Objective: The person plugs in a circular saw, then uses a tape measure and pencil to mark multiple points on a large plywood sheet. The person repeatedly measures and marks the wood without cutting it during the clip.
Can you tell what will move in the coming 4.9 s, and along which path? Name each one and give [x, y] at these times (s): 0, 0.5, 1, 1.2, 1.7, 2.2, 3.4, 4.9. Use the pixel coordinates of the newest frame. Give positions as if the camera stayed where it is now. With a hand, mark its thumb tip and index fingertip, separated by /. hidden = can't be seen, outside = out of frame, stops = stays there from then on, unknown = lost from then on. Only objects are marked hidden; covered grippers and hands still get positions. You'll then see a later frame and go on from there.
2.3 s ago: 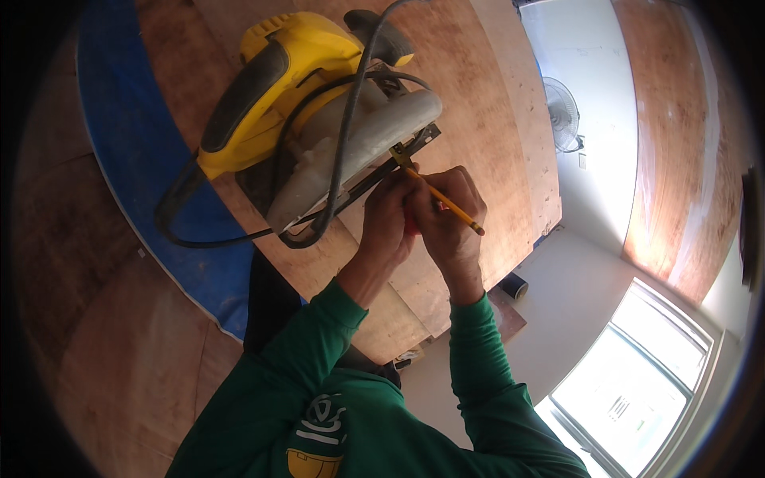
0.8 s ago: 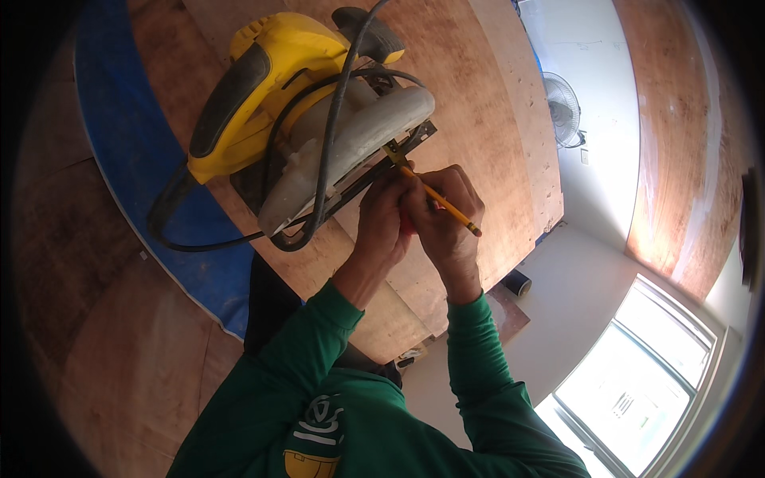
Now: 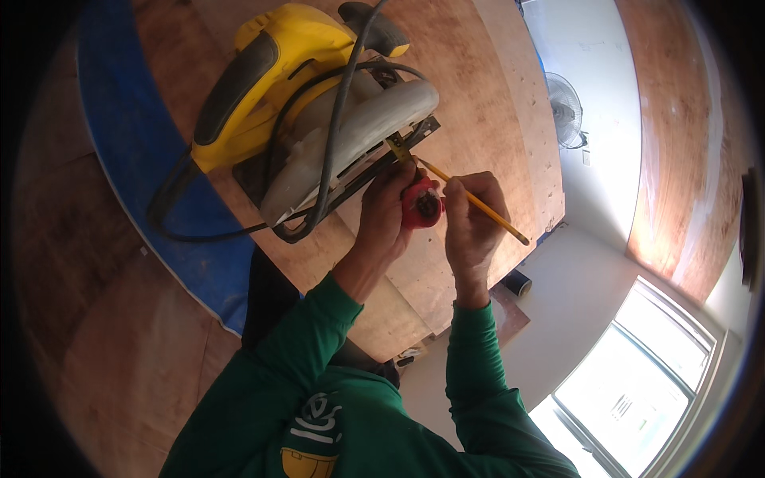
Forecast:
red tape measure: [422, 204] [426, 201] [428, 218] [395, 292] [369, 371] [344, 378] [347, 350] [358, 358]
yellow pencil: [473, 201] [529, 275] [528, 325] [522, 326] [422, 357] [419, 356] [459, 320] [410, 339]
left hand: [405, 164]/[414, 162] [410, 160]/[421, 163] [420, 181]/[426, 182] [404, 262]/[404, 263] [386, 356]/[381, 352] [359, 365]/[353, 362] [359, 341]/[352, 338] [371, 343]/[360, 343]
right hand: [450, 185]/[454, 187] [525, 259]/[522, 245] [530, 311]/[525, 295] [520, 313]/[514, 300] [410, 354]/[412, 346] [405, 350]/[407, 347] [433, 327]/[465, 307] [403, 338]/[402, 334]

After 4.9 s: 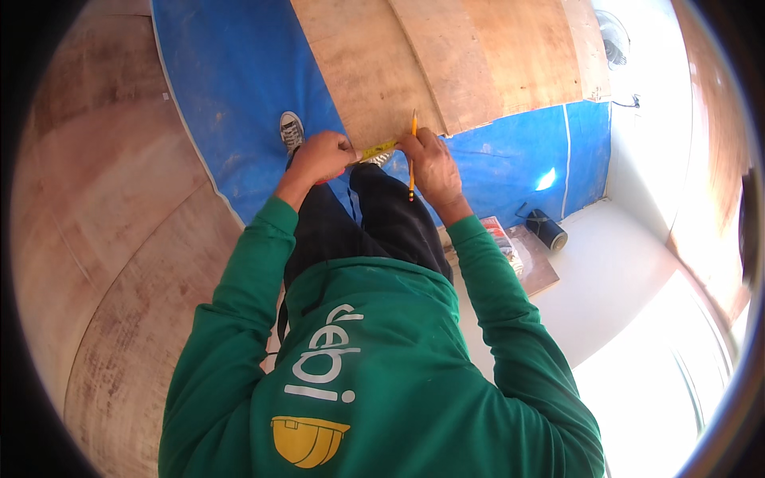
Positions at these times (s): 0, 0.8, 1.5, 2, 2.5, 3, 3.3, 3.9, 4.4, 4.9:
yellow pencil: [412, 155] [412, 156] [442, 178] [430, 173] [435, 169] [431, 172] [427, 172] [429, 170] [429, 160] [429, 161]
right hand: [403, 151]/[403, 141] [401, 151]/[402, 140] [426, 163]/[428, 152] [413, 159]/[413, 148] [417, 156]/[416, 148] [414, 155]/[414, 145] [413, 159]/[412, 147] [410, 154]/[412, 146] [406, 143]/[409, 142] [405, 143]/[409, 143]

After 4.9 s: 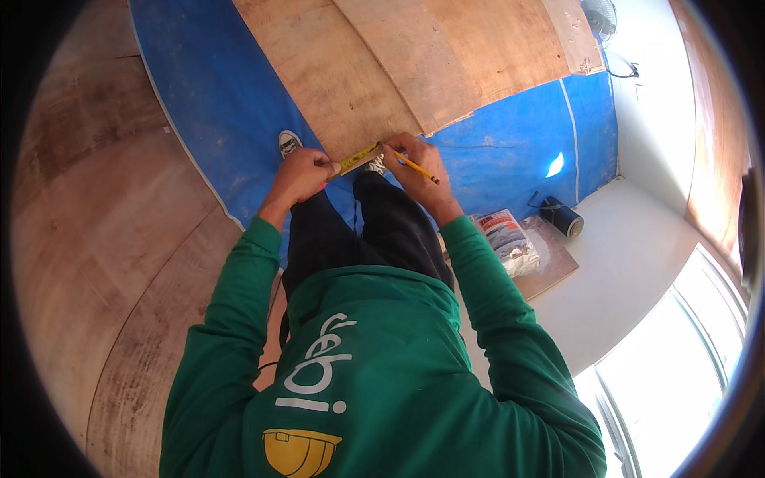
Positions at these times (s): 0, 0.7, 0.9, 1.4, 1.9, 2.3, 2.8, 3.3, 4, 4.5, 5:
red tape measure: [320, 186] [319, 188] [319, 187] [277, 202] [165, 211] [168, 183] [133, 75] outside hidden hidden outside
yellow pencil: [412, 164] [412, 165] [410, 162] [473, 219] [357, 204] [246, 43] hidden hidden outside outside outside
long narrow plywood strip: [406, 57] [406, 57] [406, 57] [406, 57] [406, 57] [406, 57] [406, 57] [406, 57] outside outside outside
left hand: [337, 167]/[328, 169] [336, 169]/[327, 171] [336, 168]/[328, 171] [297, 179]/[295, 185] [165, 184]/[170, 187] [158, 156]/[166, 157] [134, 49]/[139, 51] unknown
right hand: [384, 149]/[390, 148] [385, 150]/[390, 149] [386, 150]/[391, 148] [456, 203]/[458, 205] [340, 186]/[347, 186] [219, 21]/[238, 11] unknown

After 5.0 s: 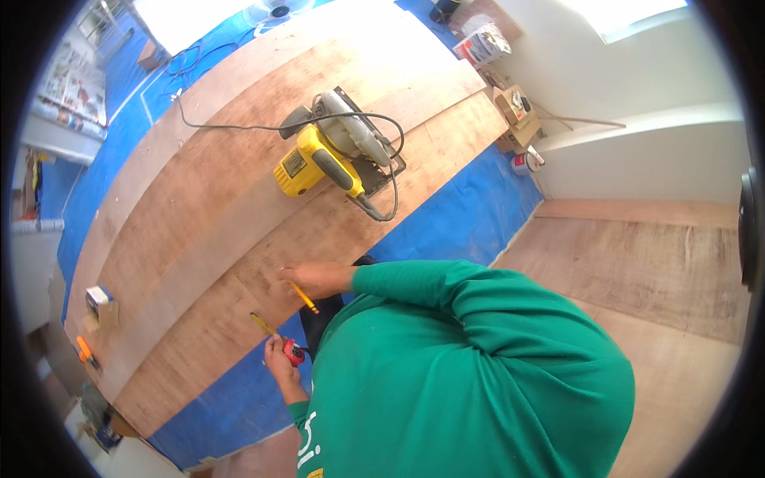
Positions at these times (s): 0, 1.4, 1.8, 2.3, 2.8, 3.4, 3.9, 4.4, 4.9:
yellow circular saw: [335, 149] [335, 149] [330, 150] [324, 127] [281, 135] [316, 116] stops
red tape measure: [293, 353] [324, 309] [356, 266] [353, 294] [383, 253] [402, 236] [396, 252] [411, 229] [416, 261]
yellow pencil: [304, 296] [403, 191] [319, 158] [304, 82] [357, 99] [407, 118] [396, 109] [401, 92] [466, 144]
long narrow plywood strip: [245, 221] [245, 221] [245, 221] [245, 221] [245, 221] [245, 221] [295, 180] [318, 143] [351, 136]
left hand: [273, 333]/[279, 335] [314, 293]/[315, 297] [341, 246]/[346, 250] [335, 274]/[341, 276] [373, 236]/[375, 241] [387, 221]/[387, 230] [381, 234]/[380, 242] [401, 208]/[400, 216] [396, 246]/[398, 252]
right hand: [293, 297]/[280, 280] [366, 171]/[358, 151] [310, 158]/[309, 118] [295, 100]/[281, 78] [238, 133]/[226, 122] [401, 136]/[379, 102] [399, 124]/[371, 98] [392, 102]/[378, 76] [454, 145]/[443, 128]

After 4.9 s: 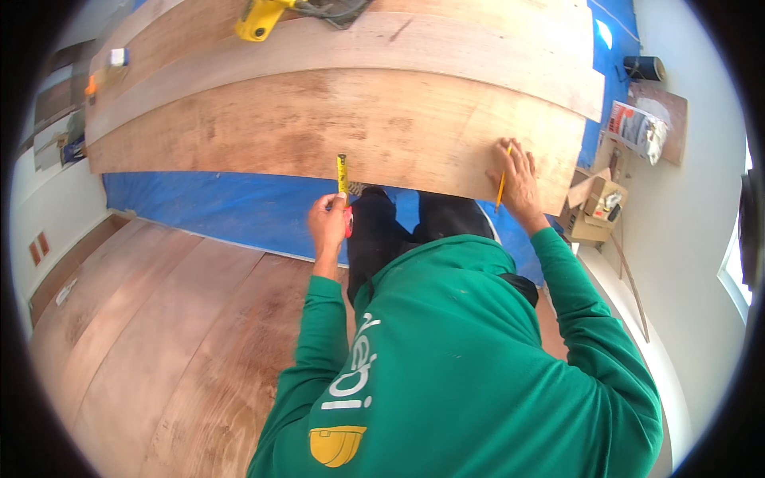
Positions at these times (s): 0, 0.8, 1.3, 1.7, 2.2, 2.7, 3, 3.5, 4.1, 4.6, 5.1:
red tape measure: [345, 221] [369, 205] [367, 201] [371, 198] stops
yellow pencil: [502, 182] [420, 169] [397, 148] [394, 138] [391, 140] [388, 140] [388, 128] [402, 129] stops
left hand: [342, 194]/[343, 199] [370, 177]/[372, 185] [373, 173]/[372, 182] [375, 171]/[374, 175] [373, 172]/[373, 179] stops
right hand: [490, 169]/[497, 143] [404, 161]/[398, 142] [376, 142]/[369, 136] [370, 135]/[369, 130] [369, 138]/[369, 132] [366, 137]/[367, 130] [361, 130]/[362, 122] [380, 136]/[381, 129] stops

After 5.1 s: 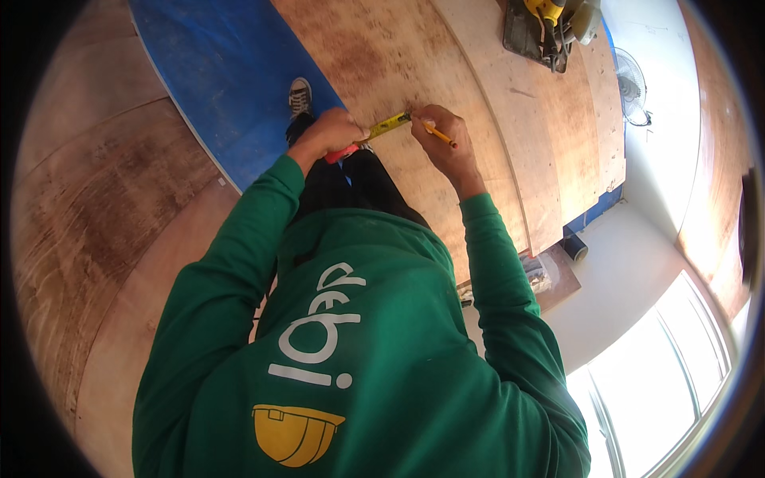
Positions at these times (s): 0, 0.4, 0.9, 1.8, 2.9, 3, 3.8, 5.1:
red tape measure: [341, 153] [340, 153] [343, 151] [345, 150] [202, 132] [194, 129] [173, 9] outside
yellow pencil: [438, 134] [438, 134] [440, 132] [440, 128] [445, 157] [437, 151] [347, 20] outside
left hand: [367, 136]/[356, 140] [368, 132]/[357, 138] [368, 133]/[355, 139] [369, 131]/[354, 134] [212, 100]/[215, 107] [205, 97]/[209, 105] outside outside
right hand: [417, 123]/[419, 116] [417, 121]/[419, 116] [416, 119]/[418, 114] [417, 118]/[419, 112] [428, 131]/[431, 130] [422, 125]/[425, 125] [334, 9]/[340, 11] outside

